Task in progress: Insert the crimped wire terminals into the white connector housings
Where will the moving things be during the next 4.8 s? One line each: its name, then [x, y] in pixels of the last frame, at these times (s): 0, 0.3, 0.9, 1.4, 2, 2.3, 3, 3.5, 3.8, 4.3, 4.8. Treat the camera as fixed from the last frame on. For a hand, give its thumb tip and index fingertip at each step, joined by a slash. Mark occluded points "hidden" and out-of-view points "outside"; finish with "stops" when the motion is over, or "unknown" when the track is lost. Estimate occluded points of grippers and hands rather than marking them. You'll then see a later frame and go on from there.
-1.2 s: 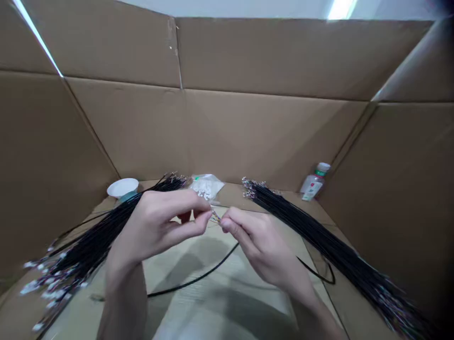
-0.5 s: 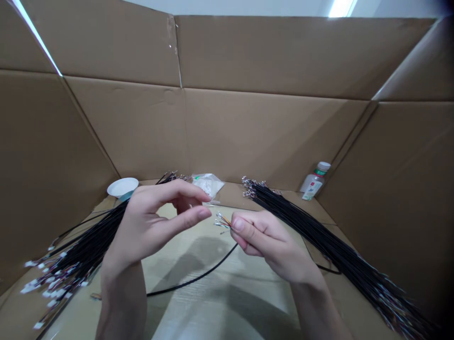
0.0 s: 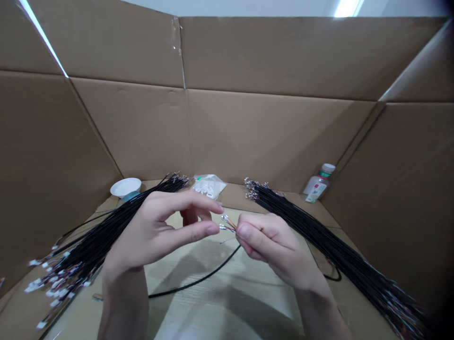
black cable with crimped colored wires: [332, 278] [329, 278] [328, 272] [319, 270] [311, 272] [308, 267] [304, 265] [305, 265] [305, 265] [256, 242] [255, 252]
small white connector housing: hidden hidden hidden hidden hidden hidden hidden [211, 203] [216, 206] [216, 202] [222, 204]
left hand: [218, 227]/[222, 217] [220, 229]/[223, 220] [218, 235]/[233, 222] [222, 232]/[231, 231] [218, 214]/[212, 217] [218, 212]/[213, 215] [221, 211]/[215, 214] [222, 209]/[212, 199] [228, 219]/[219, 209] [229, 214]/[228, 205] [237, 212]/[231, 203]
right hand: [236, 226]/[258, 256] [233, 226]/[255, 255] [231, 219]/[242, 248] [224, 217]/[225, 237] [220, 215]/[216, 229] [226, 203]/[222, 217] [229, 202]/[230, 210] [235, 198]/[237, 211] [235, 199]/[238, 216] [235, 199]/[241, 224] [234, 200]/[239, 227]

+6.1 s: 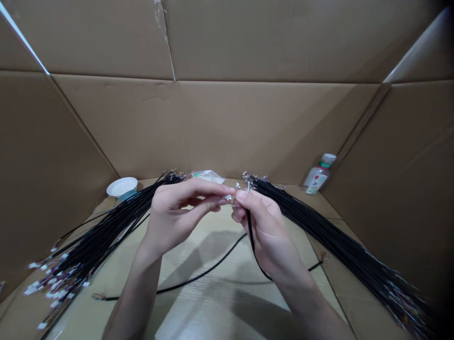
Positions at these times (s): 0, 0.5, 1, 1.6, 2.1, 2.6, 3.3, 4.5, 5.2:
black cable with crimped colored wires: [260, 266] [255, 239] [304, 267] [305, 267] [306, 268] [304, 269] [252, 239] [243, 236] [242, 236]
small white connector housing: [228, 197] [228, 197] [228, 196] [233, 199] [233, 197] [235, 193] [228, 196] [215, 203] [214, 203]
left hand: [223, 201]/[230, 193] [223, 201]/[229, 192] [223, 198]/[229, 192] [230, 203]/[235, 195] [227, 198]/[236, 195] [230, 196]/[236, 193] [230, 201]/[239, 181] [214, 209]/[229, 194] [213, 209]/[228, 201]
right hand: [235, 189]/[240, 213] [239, 189]/[246, 216] [240, 191]/[249, 217] [241, 195]/[254, 218] [240, 191]/[238, 206] [242, 188]/[241, 206] [239, 190]/[239, 201] [228, 194]/[227, 203] [230, 191]/[227, 200]

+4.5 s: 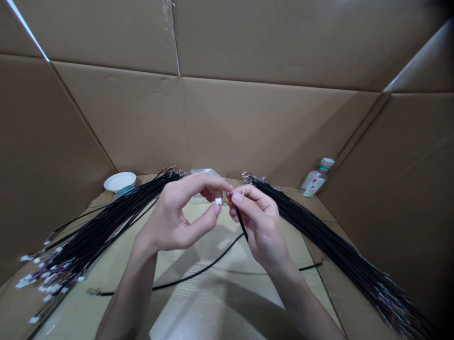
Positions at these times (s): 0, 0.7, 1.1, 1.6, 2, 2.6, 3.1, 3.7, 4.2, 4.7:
black cable with crimped colored wires: [245, 234] [245, 235] [245, 241] [245, 240] [245, 237] [245, 233] [244, 233] [243, 232] [295, 265] [290, 265]
left hand: [217, 207]/[234, 193] [216, 207]/[232, 200] [215, 205]/[228, 201] [215, 201]/[228, 198] [216, 202]/[224, 189] [217, 209]/[227, 189] [215, 208]/[227, 189] [221, 200]/[225, 191] [221, 197]/[223, 192] [221, 196]/[222, 189]
right hand: [232, 192]/[231, 202] [234, 190]/[231, 199] [222, 204]/[229, 204] [224, 196]/[228, 198] [228, 193]/[228, 197] [234, 189]/[235, 197] [231, 191]/[231, 196] [233, 189]/[233, 195] [215, 209]/[229, 194] [223, 201]/[228, 200]

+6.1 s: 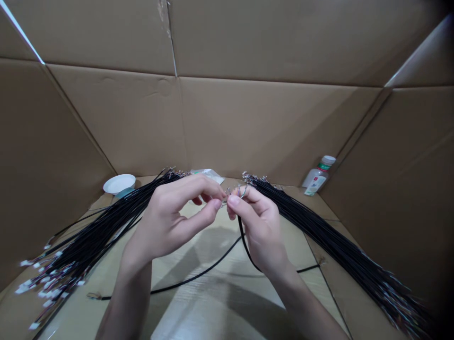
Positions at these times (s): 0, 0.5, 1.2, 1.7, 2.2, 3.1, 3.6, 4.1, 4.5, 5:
black cable with crimped colored wires: [252, 262] [247, 246] [257, 242] [266, 270] [268, 271] [316, 269] [262, 247] [268, 258] [268, 260] [281, 264]
small white connector housing: [219, 201] [224, 200] [232, 198] [233, 202] [233, 203] [231, 201] [229, 195] [230, 192] [230, 190] [240, 184]
left hand: [220, 203]/[224, 207] [217, 197]/[219, 205] [237, 202]/[235, 208] [237, 203]/[235, 208] [234, 207]/[235, 209] [230, 203]/[235, 204] [231, 199]/[234, 200] [230, 197]/[234, 196] [231, 190]/[230, 198] [235, 185]/[235, 197]
right hand: [228, 195]/[230, 208] [225, 200]/[229, 206] [243, 194]/[244, 205] [244, 201]/[249, 216] [243, 202]/[249, 216] [241, 200]/[242, 211] [240, 197]/[241, 206] [249, 187]/[247, 193] [245, 191]/[246, 196] [256, 188]/[261, 187]

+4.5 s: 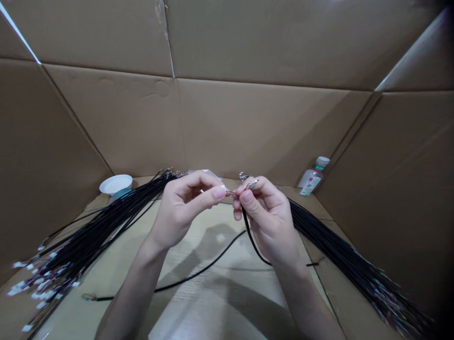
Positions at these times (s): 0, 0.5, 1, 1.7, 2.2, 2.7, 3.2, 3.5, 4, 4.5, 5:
black cable with crimped colored wires: [260, 256] [272, 259] [345, 303] outside [344, 321] [309, 274] [297, 286] [287, 288] [282, 289] [286, 289] [275, 278]
black cable with fitted white connector: [186, 280] [186, 280] [140, 295] outside outside [237, 289] [211, 218] [211, 208] [144, 259] [140, 263] [139, 263]
small white connector housing: [224, 189] [234, 183] [359, 180] [287, 214] [280, 205] [270, 188] [251, 210] [231, 224] [226, 228] [232, 220] [236, 210]
left hand: [225, 189]/[224, 197] [230, 184]/[230, 196] [258, 226]/[255, 222] [301, 256]/[264, 265] [296, 251]/[278, 271] [274, 222]/[265, 238] [237, 215]/[232, 194] [237, 206]/[247, 192] [237, 201]/[251, 203] [231, 196]/[240, 205] [246, 215]/[241, 210]
right hand: [239, 190]/[239, 195] [249, 187]/[254, 186] [399, 188]/[388, 194] [311, 220]/[324, 229] [300, 213]/[312, 216] [286, 191]/[291, 193] [261, 211]/[264, 209] [239, 225]/[244, 224] [232, 230]/[237, 225] [240, 224]/[249, 208] [246, 213]/[248, 209]

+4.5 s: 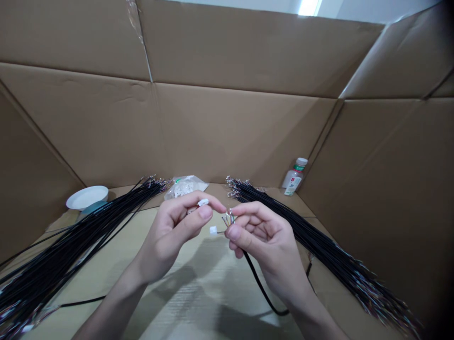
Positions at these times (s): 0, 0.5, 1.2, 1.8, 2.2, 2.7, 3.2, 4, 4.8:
black cable with crimped colored wires: [271, 304] [260, 292] [261, 292] [260, 292] [259, 291] [260, 292] [259, 292] [253, 290] [258, 301]
black cable with fitted white connector: [98, 298] [97, 299] [93, 304] [167, 302] [170, 300] [172, 289] [175, 281] stops
small white connector housing: [213, 230] [217, 219] [219, 216] [218, 220] [220, 219] [220, 218] [220, 217] [223, 220] [232, 223]
left hand: [211, 204]/[222, 212] [228, 223]/[223, 218] [222, 211]/[216, 227] [217, 192]/[206, 235] [214, 195]/[216, 240] [218, 198]/[217, 231] [220, 210]/[223, 219] [225, 214]/[225, 223] [233, 215]/[225, 203]
right hand: [222, 234]/[230, 215] [228, 222]/[230, 217] [230, 220]/[231, 218] [230, 223]/[232, 222] [231, 220]/[233, 220] [232, 220]/[232, 222] [230, 219]/[230, 222] [224, 225]/[224, 226] [240, 221]/[245, 237]

